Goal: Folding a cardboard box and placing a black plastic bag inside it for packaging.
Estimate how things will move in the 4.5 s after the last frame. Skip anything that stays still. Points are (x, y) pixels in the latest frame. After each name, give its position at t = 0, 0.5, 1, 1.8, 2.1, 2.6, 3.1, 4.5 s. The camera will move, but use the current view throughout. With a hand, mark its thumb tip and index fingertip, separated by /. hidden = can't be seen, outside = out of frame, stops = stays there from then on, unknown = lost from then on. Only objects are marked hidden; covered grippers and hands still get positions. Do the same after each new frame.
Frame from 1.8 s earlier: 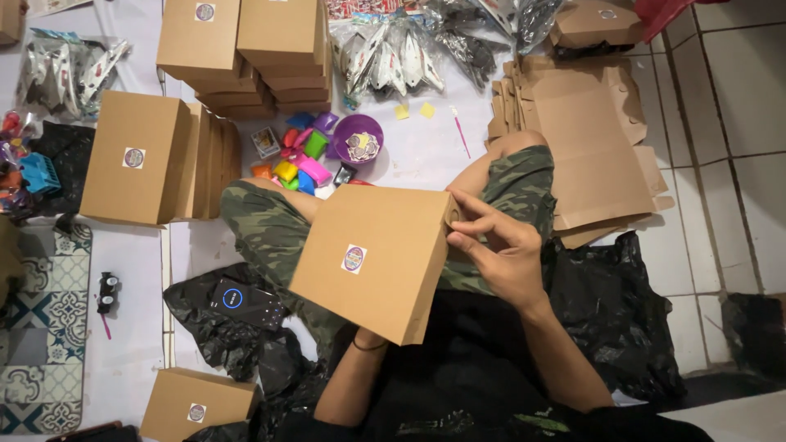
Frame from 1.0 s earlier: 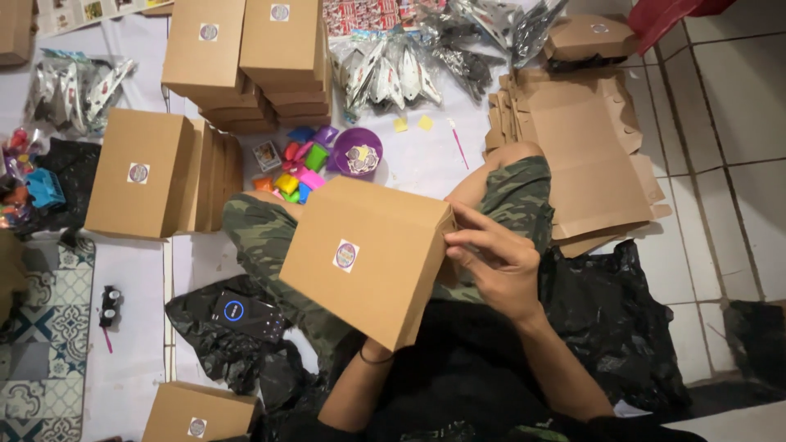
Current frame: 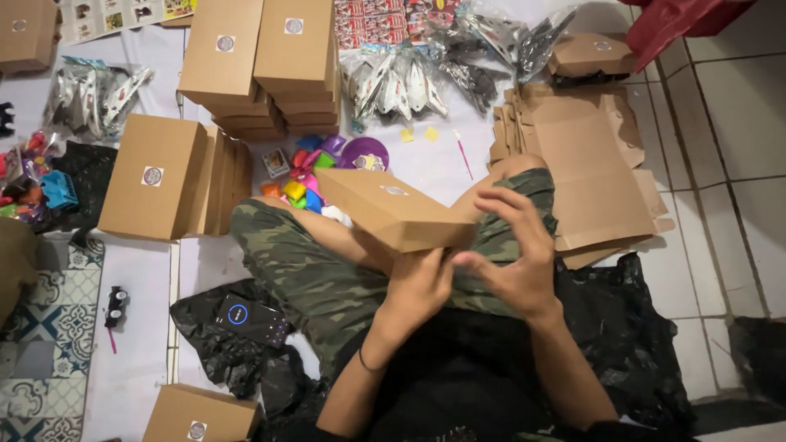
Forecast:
brown cardboard box with hinged lid: (399, 214) (422, 177) (441, 214) (524, 220) (531, 222) (528, 221) (531, 219) (535, 210)
black plastic bag: (614, 329) (614, 329) (614, 329) (614, 329) (614, 329) (614, 329) (616, 318) (673, 100)
left hand: (453, 250)/(456, 221) (465, 268)/(466, 232) (355, 264)/(384, 228) (423, 247)/(430, 224) (445, 243)/(449, 225) (462, 248)/(458, 222) (475, 232)/(463, 212) (420, 202)/(427, 192)
right hand: (449, 258)/(477, 199) (505, 201)/(529, 172) (552, 195)/(556, 180) (610, 186)/(602, 176) (610, 188)/(603, 182) (613, 203)/(600, 215) (569, 337)/(575, 317) (716, 182)/(721, 139)

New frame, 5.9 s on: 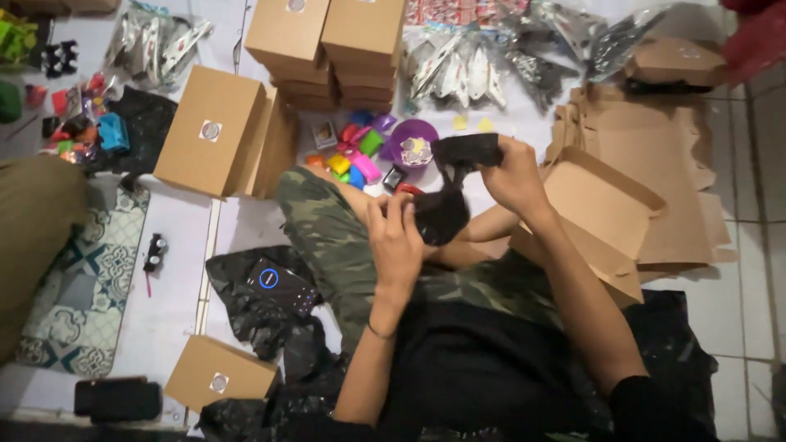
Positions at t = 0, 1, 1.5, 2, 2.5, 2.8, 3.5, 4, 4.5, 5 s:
black plastic bag: (452, 190) (267, 39) (226, 84) (201, 238) (148, 278) (140, 273) (184, 191) (304, 12) (486, 30) (525, 115)
small clear packet of colorful toys: hidden hidden hidden hidden (295, 212) (294, 208) (336, 158) (423, 156) (527, 127) (518, 165)
left hand: (410, 203)/(406, 194) (254, 143)/(255, 134) (186, 144)/(183, 140) (108, 268)/(104, 249) outside outside (127, 199)/(127, 198) (370, 52)/(356, 30) (469, 123)/(461, 92) (486, 150)/(487, 141)
right hand: (486, 156)/(472, 142) (375, 111)/(358, 67) (344, 160)/(346, 144) (360, 129)/(358, 134) (342, 158)/(335, 167) (301, 217)/(275, 194) (330, 154)/(326, 143) (441, 152)/(394, 136) (519, 93)/(495, 105) (519, 108)/(503, 121)

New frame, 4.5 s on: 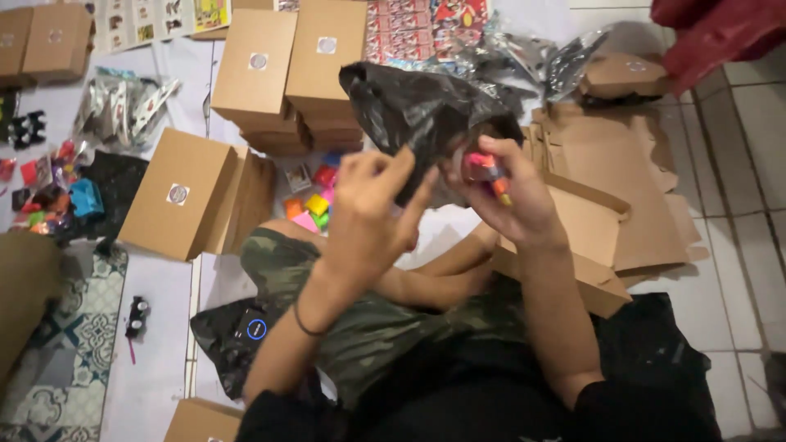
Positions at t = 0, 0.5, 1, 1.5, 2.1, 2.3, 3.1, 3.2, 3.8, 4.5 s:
black plastic bag: (424, 117) (459, 167) (515, 153) (519, 182) (484, 220) (488, 221) (500, 231) (500, 231) (486, 224) (468, 172)
small clear packet of colorful toys: (486, 172) (485, 204) (533, 190) hidden hidden hidden hidden hidden hidden hidden
left hand: (431, 175)/(419, 149) (452, 196)/(452, 187) (453, 299)/(454, 279) (445, 190)/(451, 148) (434, 201)/(440, 190) (454, 205)/(451, 194) (477, 254)/(471, 216) (475, 252)/(470, 214) (457, 233)/(447, 209) (431, 213)/(417, 199)
right hand: (476, 137)/(456, 150) (479, 149)/(467, 161) (461, 182)/(485, 181) (469, 230)/(504, 232) (479, 242)/(492, 234) (490, 226)/(499, 216) (521, 218)/(521, 203) (521, 221)/(521, 206) (522, 227)/(517, 214) (530, 236)/(481, 214)

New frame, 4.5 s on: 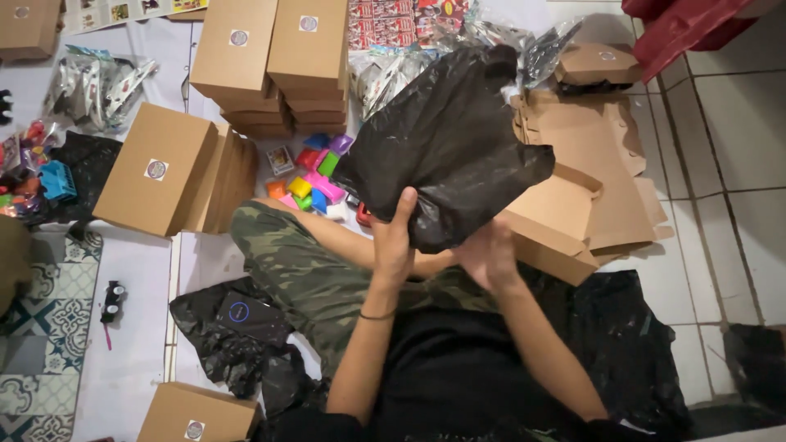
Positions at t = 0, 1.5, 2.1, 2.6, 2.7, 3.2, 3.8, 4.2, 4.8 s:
black plastic bag: (445, 147) (443, 180) (446, 180) (434, 199) (438, 191) (443, 199) (440, 219) (439, 219) (444, 229)
left hand: (409, 186)/(396, 175) (404, 200)/(387, 181) (398, 213)/(382, 186) (392, 218)/(386, 189) (400, 228)/(391, 181) (399, 209)/(386, 167) (381, 196)/(383, 183) (381, 186)/(380, 186) (394, 211)/(405, 199)
right hand: (504, 208)/(458, 190) (464, 201)/(466, 182) (471, 195)/(479, 196) (483, 206)/(486, 207) (481, 195)/(484, 203) (491, 175)/(488, 190) (505, 185)/(490, 174) (495, 184)/(490, 192) (486, 200)/(481, 197)

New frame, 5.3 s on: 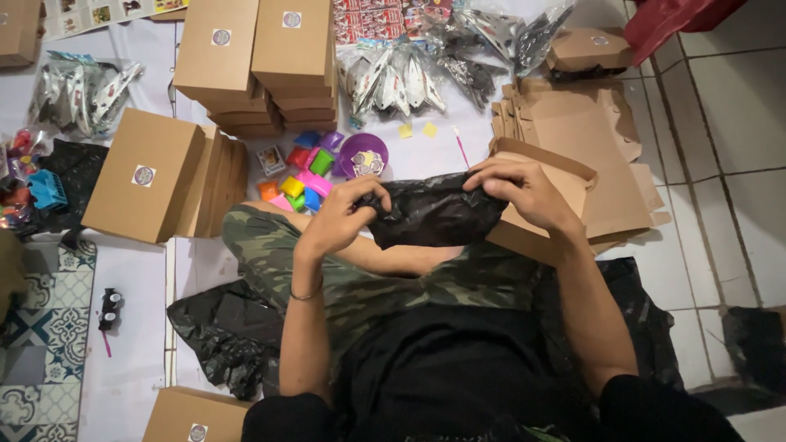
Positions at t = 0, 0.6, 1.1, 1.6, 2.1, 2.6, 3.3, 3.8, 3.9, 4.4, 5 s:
black plastic bag: (436, 211) (432, 204) (430, 212) (437, 203) (442, 216) (433, 215) (413, 183) (400, 164) (406, 164) (456, 171) (548, 166)
left hand: (371, 214)/(387, 211) (385, 203)/(387, 180) (376, 204)/(396, 197) (393, 214)/(393, 198) (401, 267)/(411, 213) (422, 220)/(424, 212) (362, 181)/(381, 175) (374, 176)/(376, 167) (381, 177)/(380, 167) (436, 182)/(423, 175) (496, 198)/(463, 205)
right hand: (485, 186)/(468, 186) (480, 184)/(485, 175) (493, 184)/(473, 189) (467, 185)/(469, 155) (461, 170)/(466, 158) (440, 183)/(427, 164) (397, 235)/(386, 218) (421, 212)/(425, 191) (429, 207)/(431, 188) (468, 164)/(465, 160) (559, 159)/(559, 162)

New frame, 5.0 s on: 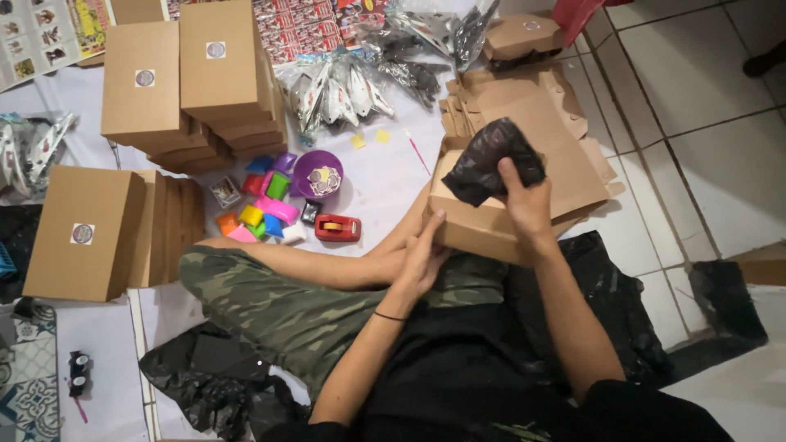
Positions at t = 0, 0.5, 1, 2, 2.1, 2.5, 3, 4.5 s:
brown cardboard box with hinged lid: (479, 215) (437, 181) (388, 182) (320, 205) (320, 204) (316, 202) (292, 195) (421, 168)
black plastic bag: (494, 162) (444, 187) (386, 237) (335, 245) (332, 245) (330, 243) (322, 237) (441, 218)
left hand: (447, 203)/(421, 212) (350, 215)/(381, 195) (311, 252)/(344, 212) (270, 281)/(310, 229) (268, 283)/(307, 232) (260, 283)/(301, 231) (252, 281)/(282, 228) (375, 204)/(381, 185)
right hand: (502, 155)/(504, 156) (447, 181)/(446, 173) (376, 233)/(376, 204) (339, 280)/(302, 245) (334, 281)/(296, 252) (332, 281)/(297, 253) (332, 262)/(294, 250) (521, 142)/(491, 143)

